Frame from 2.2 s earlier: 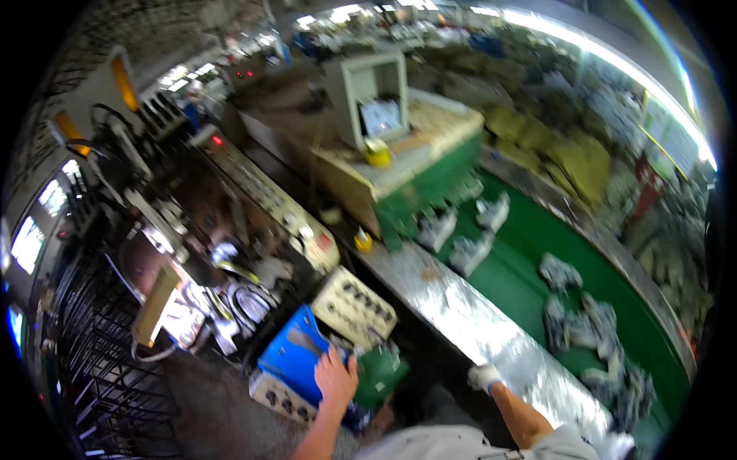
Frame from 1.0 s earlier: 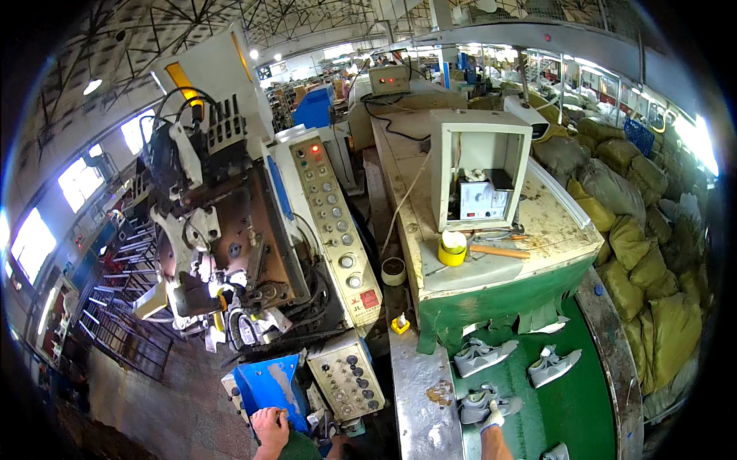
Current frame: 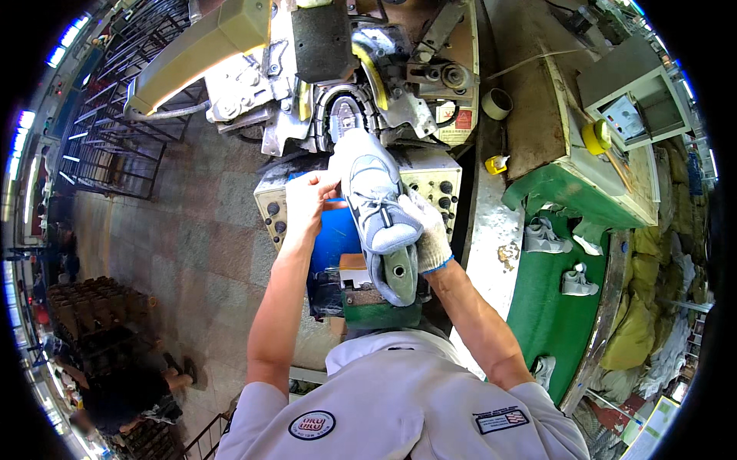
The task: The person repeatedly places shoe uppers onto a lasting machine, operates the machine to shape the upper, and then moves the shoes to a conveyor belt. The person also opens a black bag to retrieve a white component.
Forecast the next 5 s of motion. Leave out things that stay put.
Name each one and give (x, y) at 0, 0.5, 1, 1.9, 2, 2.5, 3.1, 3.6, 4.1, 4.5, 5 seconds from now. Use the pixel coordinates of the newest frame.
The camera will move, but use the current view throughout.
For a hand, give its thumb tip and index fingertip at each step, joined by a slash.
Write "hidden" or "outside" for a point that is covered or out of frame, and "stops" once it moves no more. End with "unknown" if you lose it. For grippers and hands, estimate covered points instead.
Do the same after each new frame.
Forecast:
grey sneaker upper on a last: (378, 213) (344, 165) (344, 167) (347, 184) (349, 183) (349, 183) (327, 183) (313, 182) (333, 196) (353, 233) hidden
grey sneaker upper on a last: (579, 283) (579, 283) (579, 283) (579, 283) (579, 283) (579, 283) (583, 294) (588, 276) (481, 228) (386, 192) (351, 163)
left hand: (335, 179)/(336, 175) (314, 155)/(310, 144) (322, 166)/(348, 173) (320, 175)/(335, 182) (312, 183)/(319, 180) (340, 196)/(320, 187) (333, 177)/(317, 170) (309, 193)/(292, 183) (313, 231)/(303, 194) (344, 171)/(341, 162) (326, 166)/(323, 159)
right hand: (403, 199)/(390, 187) (374, 153)/(363, 150) (369, 160)/(363, 161) (378, 166)/(372, 167) (405, 185)/(400, 178) (510, 295)/(504, 295) (567, 288)/(562, 299) (564, 288)/(556, 267) (481, 225)/(456, 203) (407, 178)/(394, 167) (373, 155)/(371, 148)

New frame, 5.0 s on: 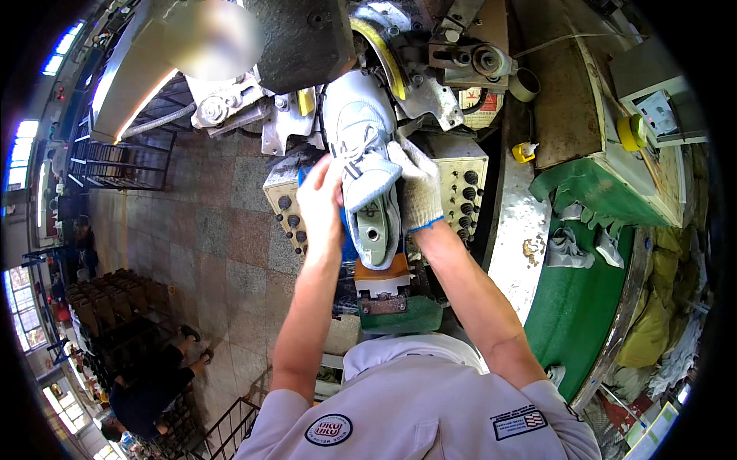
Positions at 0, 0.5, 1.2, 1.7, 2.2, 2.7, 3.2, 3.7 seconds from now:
grey sneaker upper on a last: hidden hidden hidden (373, 232) (305, 310) (537, 314) (544, 354) (547, 385)
grey sneaker upper on a last: (364, 167) (363, 167) (367, 171) (365, 186) (365, 186) (365, 186) (342, 189) (363, 220)
grey sneaker upper on a last: (568, 251) (568, 251) (568, 251) (568, 251) (568, 251) (568, 251) (549, 258) (542, 269)
left hand: (337, 164)/(333, 155) (337, 166)/(362, 167) (345, 168)/(369, 169) (376, 254)/(360, 241) (307, 331)/(305, 303) (323, 238)/(309, 222) (351, 200)/(326, 182) (318, 247)/(314, 247)
right hand: (390, 151)/(388, 141) (383, 157)/(384, 148) (395, 150)/(387, 166) (514, 239)/(504, 227) (479, 279)/(460, 245) (547, 283)/(538, 272) (556, 264)/(553, 271) (558, 280)/(543, 267)

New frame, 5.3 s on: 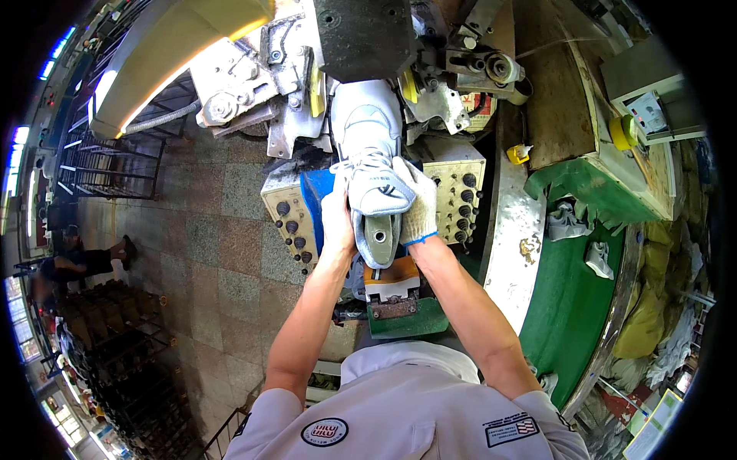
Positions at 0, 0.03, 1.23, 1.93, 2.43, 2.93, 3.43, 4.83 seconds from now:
grey sneaker upper on a last: hidden hidden (353, 271) (325, 295) (534, 296) (541, 326) stops
grey sneaker upper on a last: (372, 172) (370, 172) (377, 192) (377, 192) (377, 192) (369, 192) (353, 213) hidden
grey sneaker upper on a last: (568, 224) (568, 224) (568, 224) (568, 224) (568, 224) (569, 238) (585, 273) (374, 172)
left hand: (340, 177)/(363, 172) (338, 178)/(364, 173) (369, 289)/(351, 258) (309, 344)/(319, 310) (348, 226)/(329, 209) (351, 201)/(331, 183) (308, 250)/(307, 238) (352, 175)/(367, 170)
right hand: (397, 162)/(385, 163) (395, 162)/(384, 164) (492, 219)/(483, 205) (468, 287)/(444, 245) (564, 276)/(549, 267) (554, 233)/(554, 242) (555, 273)/(547, 254) (404, 149)/(395, 143)

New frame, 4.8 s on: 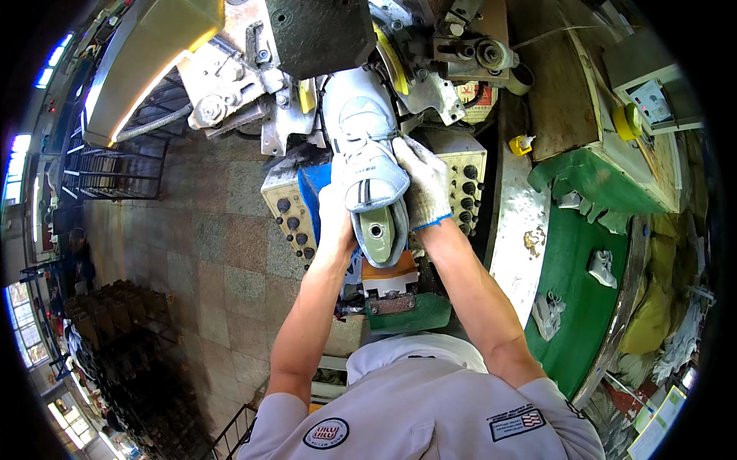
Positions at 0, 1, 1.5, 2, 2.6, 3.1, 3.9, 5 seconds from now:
grey sneaker upper on a last: (543, 373) (543, 373) (543, 373) (543, 373) (543, 373) (543, 373) (499, 371) hidden
grey sneaker upper on a last: hidden hidden hidden (354, 269) (369, 324) (542, 313) (556, 359) (556, 359)
grey sneaker upper on a last: (366, 167) (372, 168) (372, 173) (370, 187) (370, 187) (370, 187) (402, 207) (541, 389)
grey sneaker upper on a last: (602, 269) (602, 269) (602, 269) (602, 269) (602, 269) (602, 269) (602, 269) (601, 296)
left hand: (347, 170)/(363, 164) (348, 169)/(364, 172) (344, 167)/(359, 170) (376, 282)/(361, 257) (331, 347)/(349, 310) (352, 202)/(326, 185) (317, 177)/(304, 166) (473, 317)/(467, 313)
right hand: (398, 142)/(390, 136) (402, 150)/(384, 169) (395, 157)/(390, 167) (505, 231)/(493, 223) (467, 284)/(421, 248) (566, 290)/(555, 284) (494, 393)/(497, 365) (592, 277)/(587, 285)

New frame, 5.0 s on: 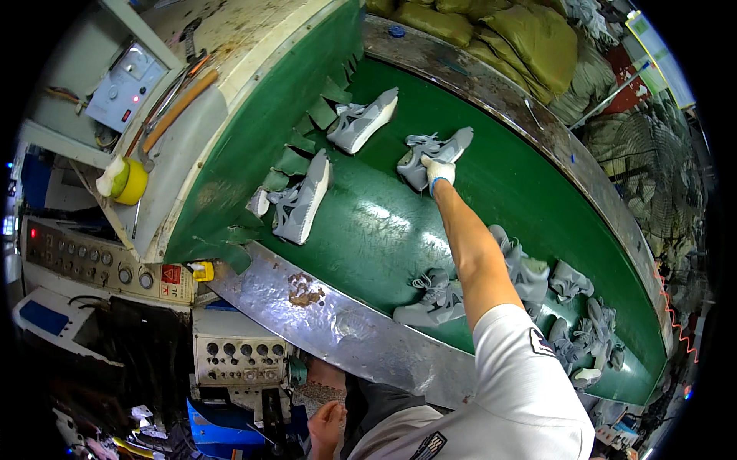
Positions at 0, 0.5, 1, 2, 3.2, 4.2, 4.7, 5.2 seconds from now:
grey sneaker upper on a last: (434, 158) (273, 399) outside outside outside outside outside outside
grey sneaker upper on a last: (301, 199) (301, 199) (301, 199) (301, 199) (301, 199) (301, 199) (292, 267) (218, 455)
left hand: (340, 410)/(339, 407) (221, 401)/(221, 384) (192, 458)/(191, 453) outside/(193, 449) outside/(194, 450) outside outside outside
right hand: (406, 159)/(422, 161) (290, 368)/(277, 364) (192, 456)/(189, 443) (176, 451)/(177, 443) (179, 450)/(187, 446) (323, 242)/(340, 242) (306, 268)/(300, 260) (212, 438)/(215, 434)

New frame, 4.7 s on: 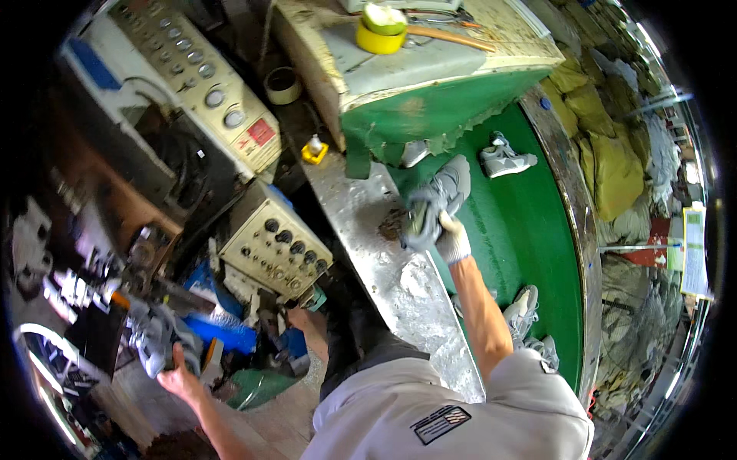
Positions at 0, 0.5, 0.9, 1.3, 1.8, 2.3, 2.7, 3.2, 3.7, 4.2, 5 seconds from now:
grey sneaker upper on a last: (161, 337) (157, 318) (158, 332) (210, 389) hidden hidden hidden (265, 343) (260, 358) (269, 359) (467, 301)
grey sneaker upper on a last: (435, 204) (261, 329) (230, 344) (177, 343) (150, 324) (153, 326) (150, 331) (155, 346) (155, 346) (155, 346) hidden
left hand: (171, 346)/(159, 343) (184, 335)/(166, 329) (176, 358)/(157, 339) (152, 323)/(153, 310) (147, 317)/(145, 306) (163, 319)/(167, 305) (159, 322)/(169, 307) (267, 353)/(243, 342) (250, 387)/(241, 376) (229, 395)/(235, 385) (154, 350)/(153, 347)
right hand: (444, 212)/(433, 204) (282, 305)/(268, 302) (239, 321)/(233, 304) (180, 315)/(180, 289) (160, 293)/(158, 283) (164, 295)/(171, 288) (164, 303)/(171, 291) (251, 275)/(248, 267) (251, 314)/(254, 293) (254, 359)/(238, 338) (504, 183)/(507, 194)

